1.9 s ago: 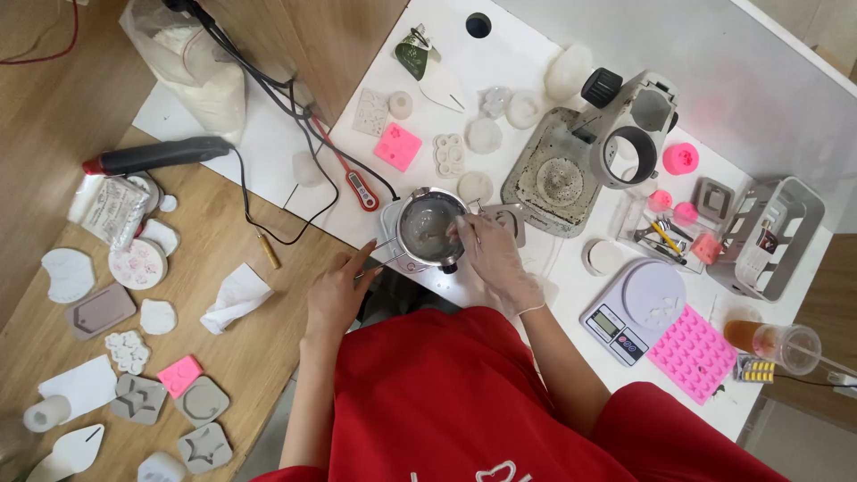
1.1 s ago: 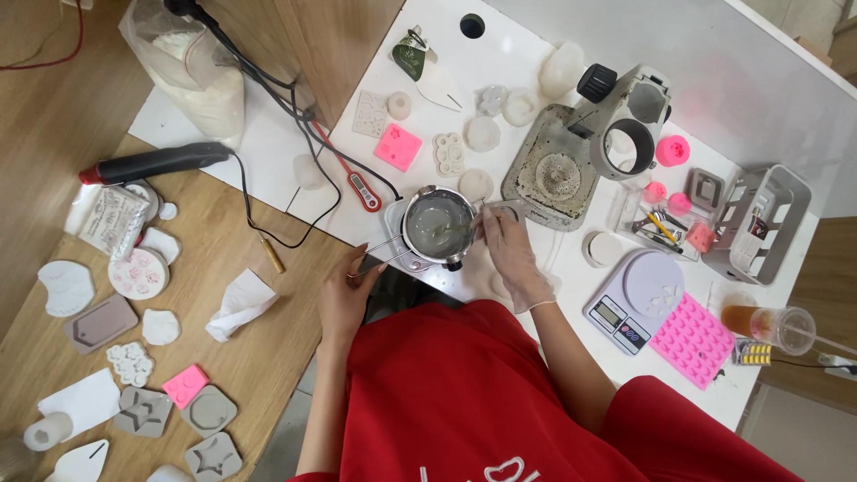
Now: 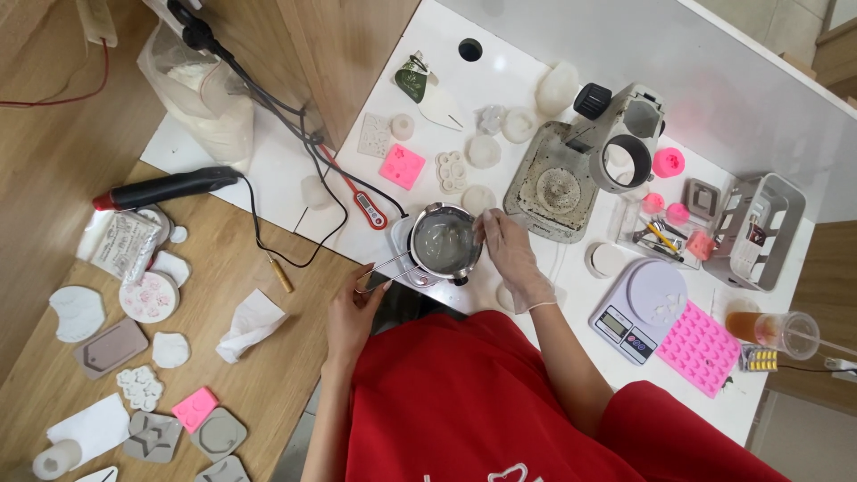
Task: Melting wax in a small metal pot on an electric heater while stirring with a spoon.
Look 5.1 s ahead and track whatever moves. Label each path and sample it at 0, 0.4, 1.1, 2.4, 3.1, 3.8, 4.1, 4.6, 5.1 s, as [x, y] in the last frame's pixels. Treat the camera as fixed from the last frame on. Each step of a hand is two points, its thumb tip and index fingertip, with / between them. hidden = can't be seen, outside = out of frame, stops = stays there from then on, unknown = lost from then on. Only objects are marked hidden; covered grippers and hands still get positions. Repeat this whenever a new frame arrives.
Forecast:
right hand: [485, 209]/[472, 229] [467, 219]/[463, 237] [479, 214]/[468, 230] [482, 210]/[472, 229] [485, 217]/[473, 234] [475, 216]/[468, 229] [487, 207]/[474, 222] stops

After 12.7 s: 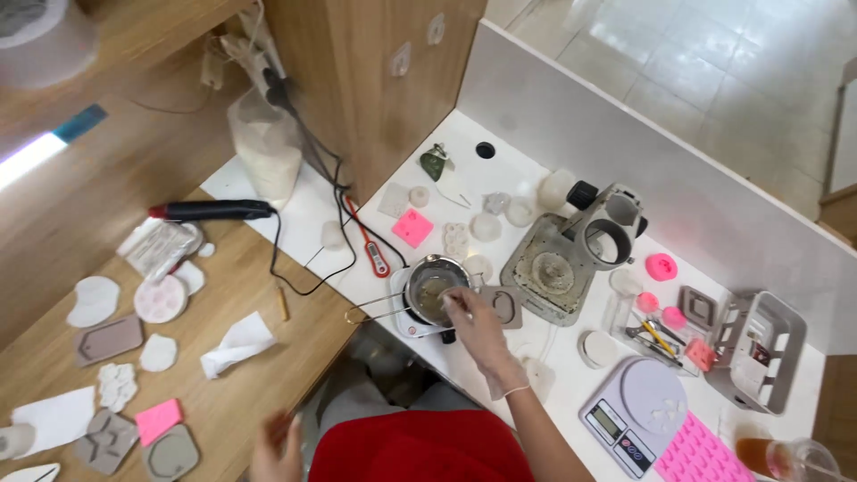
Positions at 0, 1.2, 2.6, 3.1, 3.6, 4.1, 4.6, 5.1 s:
small metal pot with wire handle: [437, 291] [438, 321] [417, 323] stops
metal spoon: [445, 297] [451, 309] [429, 312] [434, 326] [436, 312] [441, 318] [436, 320] [438, 312]
left hand: [309, 408]/[300, 403] [360, 344]/[336, 357] [333, 341]/[337, 336] [333, 344]/[338, 338] [330, 345]/[334, 337] [329, 348]/[330, 341] stops

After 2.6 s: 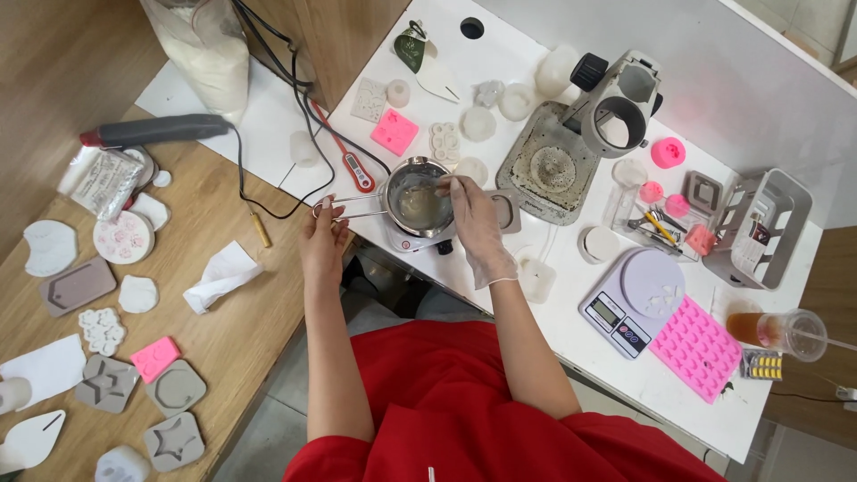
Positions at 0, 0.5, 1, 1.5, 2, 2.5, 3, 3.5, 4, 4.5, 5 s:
metal spoon: [437, 187] [440, 205] [445, 190] [449, 197] [444, 198] [448, 189] [453, 193] [450, 202] [446, 191] [453, 189] [451, 197]
right hand: [455, 178]/[440, 183] [460, 183]/[446, 192] [465, 180]/[452, 184] [477, 180]/[462, 184] [468, 183]/[457, 189] [469, 181]/[461, 184] [479, 181]/[463, 184] [474, 183]/[461, 185] [470, 182]/[459, 185] [480, 178]/[466, 181] [477, 179]/[463, 186]

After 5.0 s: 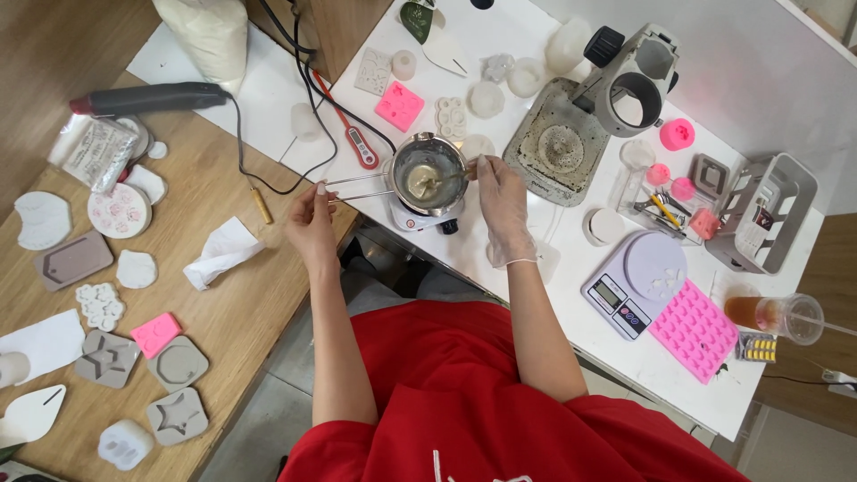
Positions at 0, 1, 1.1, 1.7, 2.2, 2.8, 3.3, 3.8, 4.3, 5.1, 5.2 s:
metal spoon: [454, 175] [452, 170] [454, 184] [451, 179] [449, 174] [452, 175] [453, 170] [456, 177] [453, 180] [461, 154] [459, 153]
left hand: [321, 189]/[320, 183] [321, 187]/[318, 182] [322, 187]/[319, 182] [322, 187]/[320, 181] [324, 190]/[322, 180] [338, 190]/[330, 184] [339, 191]/[335, 186] [337, 191]/[337, 187] [348, 185]/[293, 176] [354, 197]/[346, 198] [352, 195]/[350, 197]
right hand: [481, 156]/[467, 164] [475, 157]/[463, 167] [478, 156]/[466, 166] [476, 157]/[462, 165] [474, 158]/[460, 166] [472, 157]/[461, 167] [474, 155]/[461, 166] [487, 157]/[469, 167] [480, 158]/[464, 169] [484, 147]/[471, 146] [486, 147]/[472, 148]

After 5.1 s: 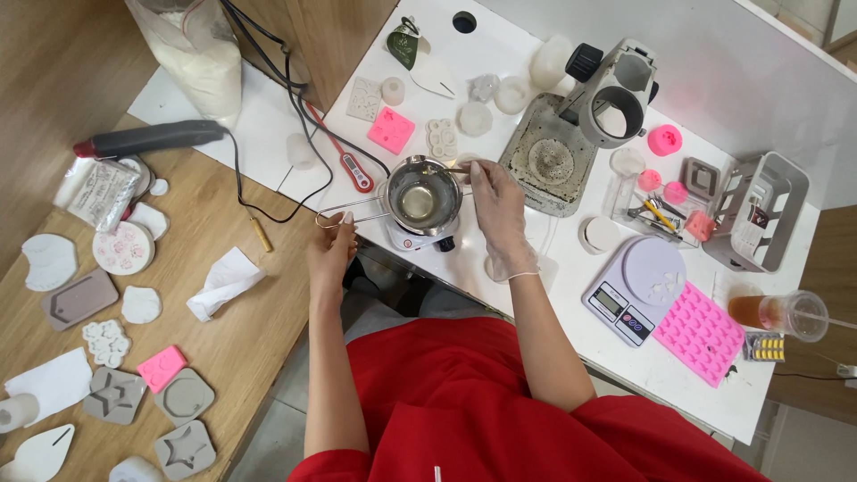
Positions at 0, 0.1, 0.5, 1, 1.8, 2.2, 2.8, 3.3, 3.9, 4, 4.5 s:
metal spoon: [451, 170] [450, 170] [450, 183] [449, 199] [442, 230] [451, 222] [446, 232] [444, 236] [447, 229] stops
left hand: [350, 216]/[343, 217] [348, 215]/[347, 216] [314, 205]/[341, 194] [313, 216]/[344, 202] [305, 221]/[340, 205] stops
right hand: [473, 163]/[461, 162] [475, 163]/[462, 164] [470, 187]/[461, 183] [469, 212]/[466, 203] [460, 243]/[463, 241] [469, 241]/[471, 240] [464, 246]/[467, 249] [458, 250]/[461, 254] [465, 248]/[469, 251] [457, 251]/[462, 255] [465, 247]/[469, 248]

